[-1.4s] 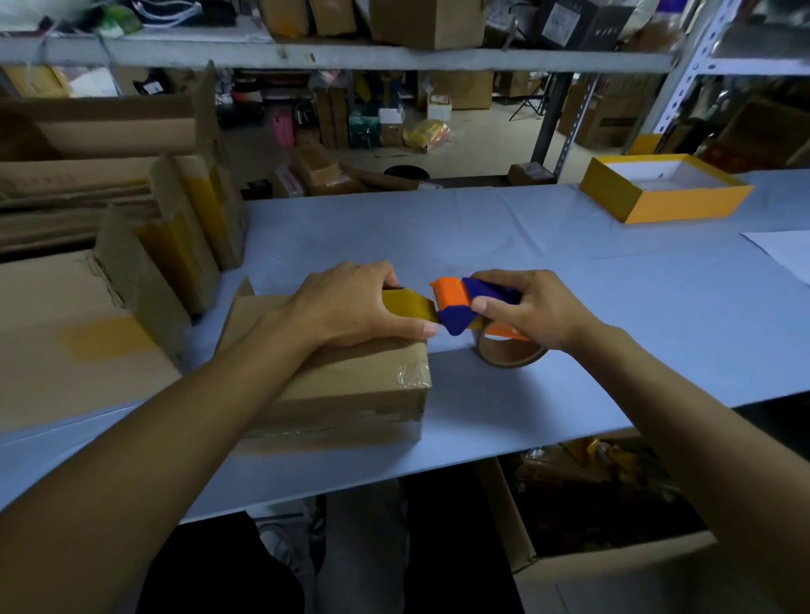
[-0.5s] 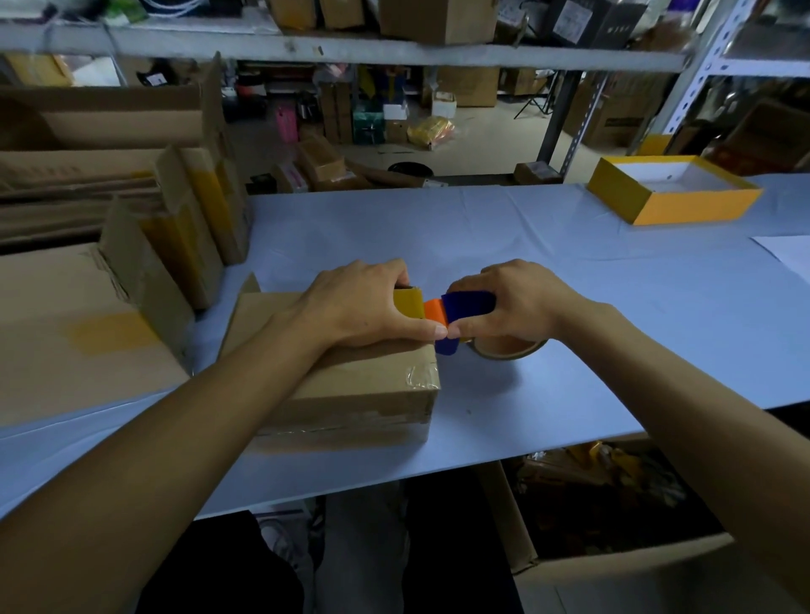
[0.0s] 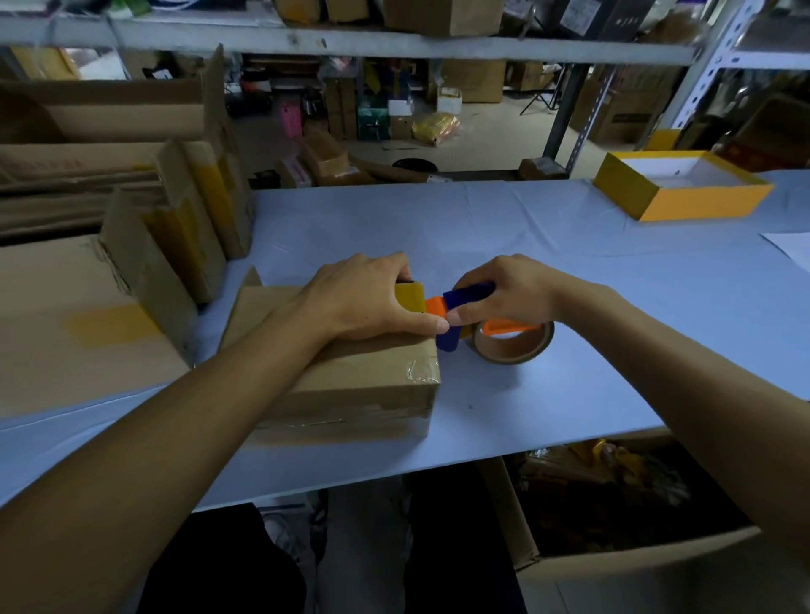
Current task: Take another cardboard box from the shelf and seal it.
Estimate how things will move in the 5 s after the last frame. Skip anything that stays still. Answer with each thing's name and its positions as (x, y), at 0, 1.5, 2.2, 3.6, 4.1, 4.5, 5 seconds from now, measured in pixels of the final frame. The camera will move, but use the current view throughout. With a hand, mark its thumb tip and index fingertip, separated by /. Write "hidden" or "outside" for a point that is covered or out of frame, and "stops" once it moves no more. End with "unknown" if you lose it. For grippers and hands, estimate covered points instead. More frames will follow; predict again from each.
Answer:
small cardboard box with yellow tape patches: (339, 358) (336, 360) (327, 355) (320, 303) (320, 303) (322, 303) (316, 333)
blue and orange tape dispenser: (486, 319) (498, 319) (469, 297) (478, 308) (478, 308) (478, 308) (476, 298)
left hand: (447, 322)/(413, 284) (449, 320)/(413, 284) (449, 362)/(373, 286) (348, 345)/(331, 273) (347, 343)/(331, 274) (350, 337)/(331, 276) (358, 372)/(369, 293)
right hand: (447, 309)/(448, 296) (448, 312)/(471, 302) (476, 289)/(443, 255) (345, 345)/(348, 277) (353, 332)/(350, 279) (359, 347)/(350, 278) (475, 319)/(466, 270)

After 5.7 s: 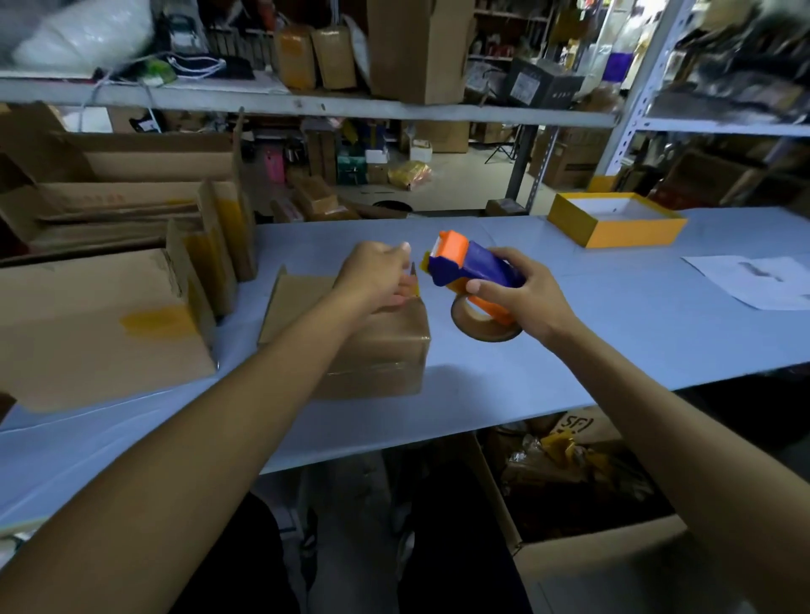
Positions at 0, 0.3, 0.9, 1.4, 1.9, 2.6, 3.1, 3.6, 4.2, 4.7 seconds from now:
blue and orange tape dispenser: (478, 281) (470, 293) (467, 295) (488, 295) (481, 302) (474, 315) (495, 324) (472, 322) (473, 321) (481, 302)
left hand: (404, 244)/(412, 268) (421, 278)/(421, 273) (414, 279)/(403, 273) (371, 280)/(360, 280) (371, 292)/(352, 294) (438, 320)/(425, 284) (438, 318)/(427, 286) (439, 320)/(428, 286) (439, 322)/(427, 290) (440, 312)/(425, 269)
right hand: (469, 282)/(478, 254) (462, 297)/(466, 261) (449, 281)/(447, 241) (466, 283)/(460, 250) (458, 290)/(452, 261) (450, 303)/(446, 275) (477, 320)/(466, 289) (436, 323)/(430, 303) (430, 320)/(430, 311) (460, 303)/(461, 277)

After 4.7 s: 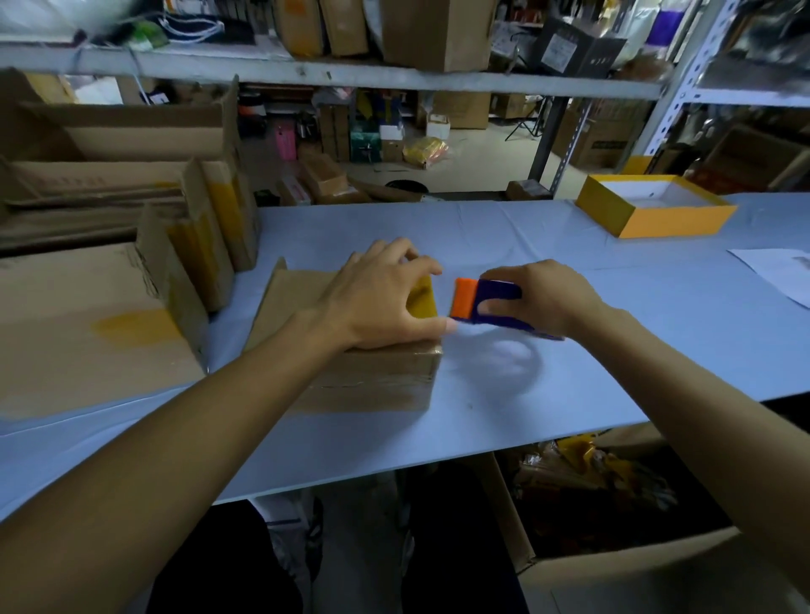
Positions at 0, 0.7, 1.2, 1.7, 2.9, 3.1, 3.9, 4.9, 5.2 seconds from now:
small cardboard box with yellow tape patches: (347, 339) (352, 322) (335, 302) (337, 304) (345, 318) (345, 326) (375, 277) (351, 339) (345, 274)
left hand: (457, 320)/(440, 267) (363, 352)/(386, 292) (360, 312)/(358, 288) (361, 340)/(357, 287) (329, 272)/(279, 253) (306, 282)/(271, 287) (406, 300)/(377, 205) (357, 339)/(305, 279) (318, 313)/(234, 228)
right hand: (479, 305)/(480, 275) (416, 297)/(398, 284) (368, 308)/(378, 293) (362, 326)/(378, 294) (402, 313)/(395, 288) (411, 299)/(402, 281) (409, 233)/(424, 208) (418, 302)/(407, 291) (427, 308)/(417, 272)

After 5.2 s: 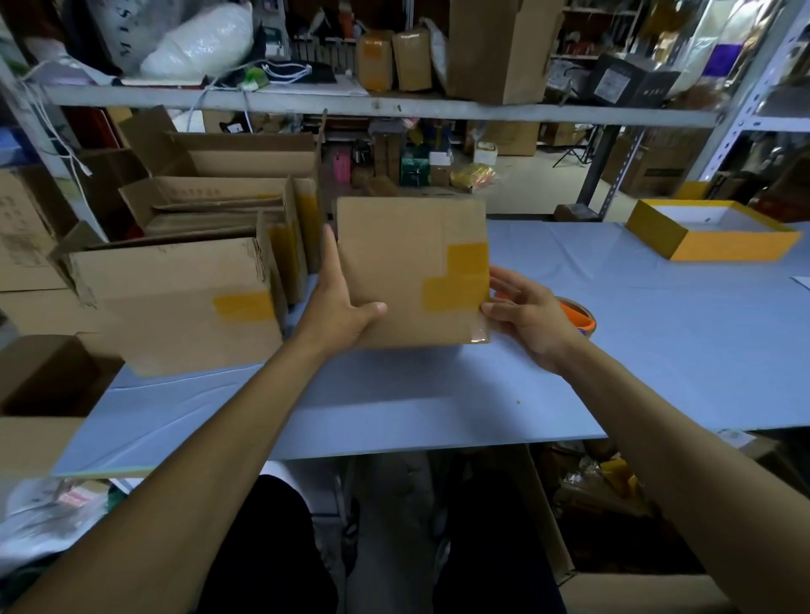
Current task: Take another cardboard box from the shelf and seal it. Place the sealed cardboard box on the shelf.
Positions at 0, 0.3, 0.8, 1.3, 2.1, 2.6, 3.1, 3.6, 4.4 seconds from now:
small cardboard box with yellow tape patches: (413, 272) (412, 269) (421, 295) (416, 280) (396, 216) (393, 206) (392, 200) stops
left hand: (388, 304)/(326, 230) (380, 299)/(331, 226) (371, 328)/(333, 256) (364, 313)/(322, 241) (352, 238)/(351, 226) (358, 236)/(347, 222) (400, 190)/(371, 139) (488, 48)/outside (490, 49)/(456, 17)
right hand: (481, 307)/(474, 275) (473, 299)/(480, 284) (453, 304)/(484, 266) (466, 286)/(478, 257) (429, 222)/(433, 212) (425, 213)/(434, 195) (458, 188)/(478, 158) (534, 49)/(565, 10) (509, 56)/(575, 18)

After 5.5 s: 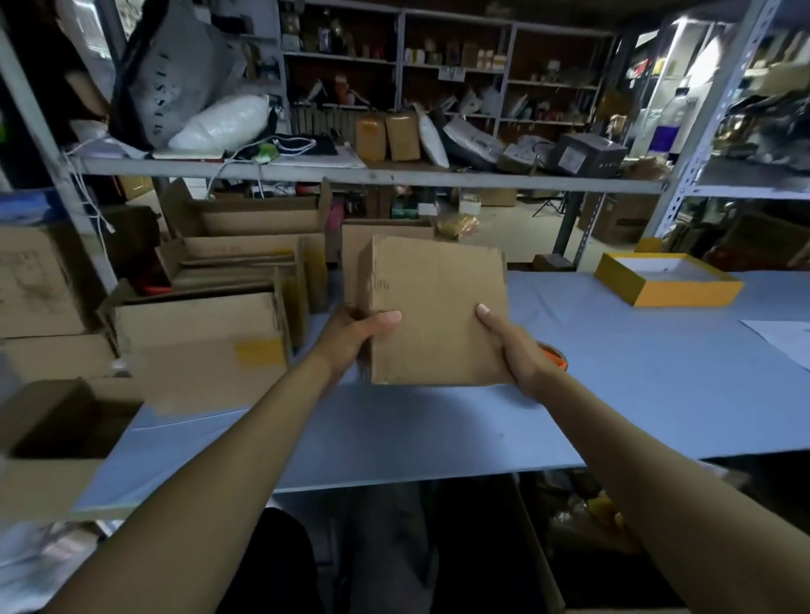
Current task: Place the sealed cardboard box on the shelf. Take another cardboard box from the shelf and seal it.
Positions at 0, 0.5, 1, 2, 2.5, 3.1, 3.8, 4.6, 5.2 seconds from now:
blue and orange tape dispenser: (544, 362) (544, 362) (544, 362) (544, 362) (544, 362) (544, 362) (544, 362) (544, 362) (536, 383)
plain brown cardboard box: (437, 311) (417, 334) (418, 334) (415, 352) (411, 362) (409, 354) (379, 366) (381, 374) (385, 371)
left hand: (398, 315)/(395, 304) (372, 337)/(378, 348) (376, 328)/(369, 312) (411, 342)/(394, 316) (461, 378)/(420, 338) (426, 387)/(432, 338) (445, 334)/(405, 303) (433, 332)/(397, 298) (432, 346)/(420, 307)
right hand: (476, 306)/(464, 319) (454, 327)/(450, 338) (455, 327)/(453, 341) (437, 341)/(460, 315) (443, 362)/(453, 348) (432, 341)/(454, 314) (448, 369)/(435, 347) (454, 366)/(452, 354) (512, 362)/(520, 354)

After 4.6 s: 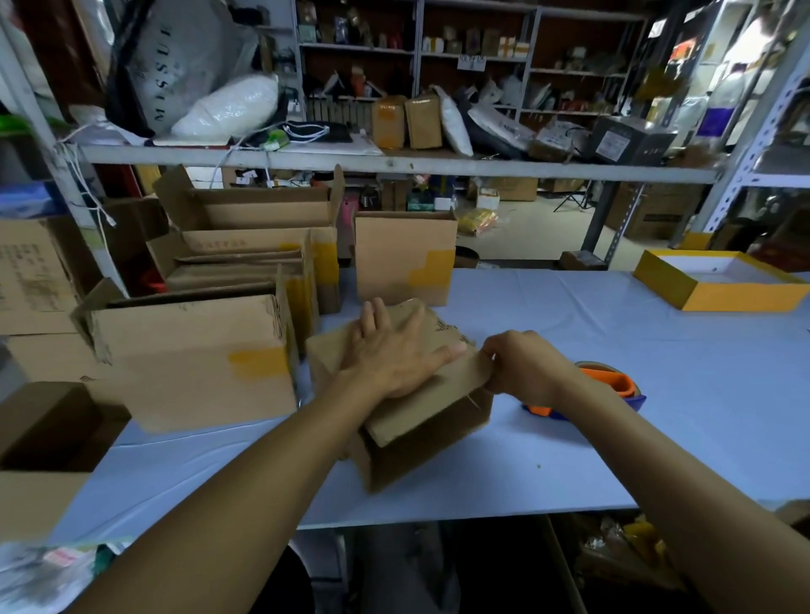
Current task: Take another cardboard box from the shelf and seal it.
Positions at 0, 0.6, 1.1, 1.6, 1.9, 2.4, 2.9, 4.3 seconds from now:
blue and orange tape dispenser: (587, 392) (587, 400) (575, 369) (601, 362) (593, 359) (567, 372) (552, 358) (567, 391)
plain brown cardboard box: (400, 392) (406, 389) (431, 403) (408, 404) (416, 411) (416, 411) (416, 411) (425, 401)
left hand: (461, 343)/(418, 301) (460, 359)/(444, 311) (466, 346)/(462, 323) (468, 326)/(462, 324) (496, 322)/(507, 336) (489, 327)/(490, 327) (475, 337)/(467, 327) (471, 355)/(501, 340)
right hand: (485, 382)/(482, 367) (552, 378)/(561, 368) (578, 356)/(559, 334) (587, 327)/(573, 319) (570, 326)/(559, 314) (529, 355)/(529, 316) (523, 339)/(517, 287) (542, 383)/(530, 348)

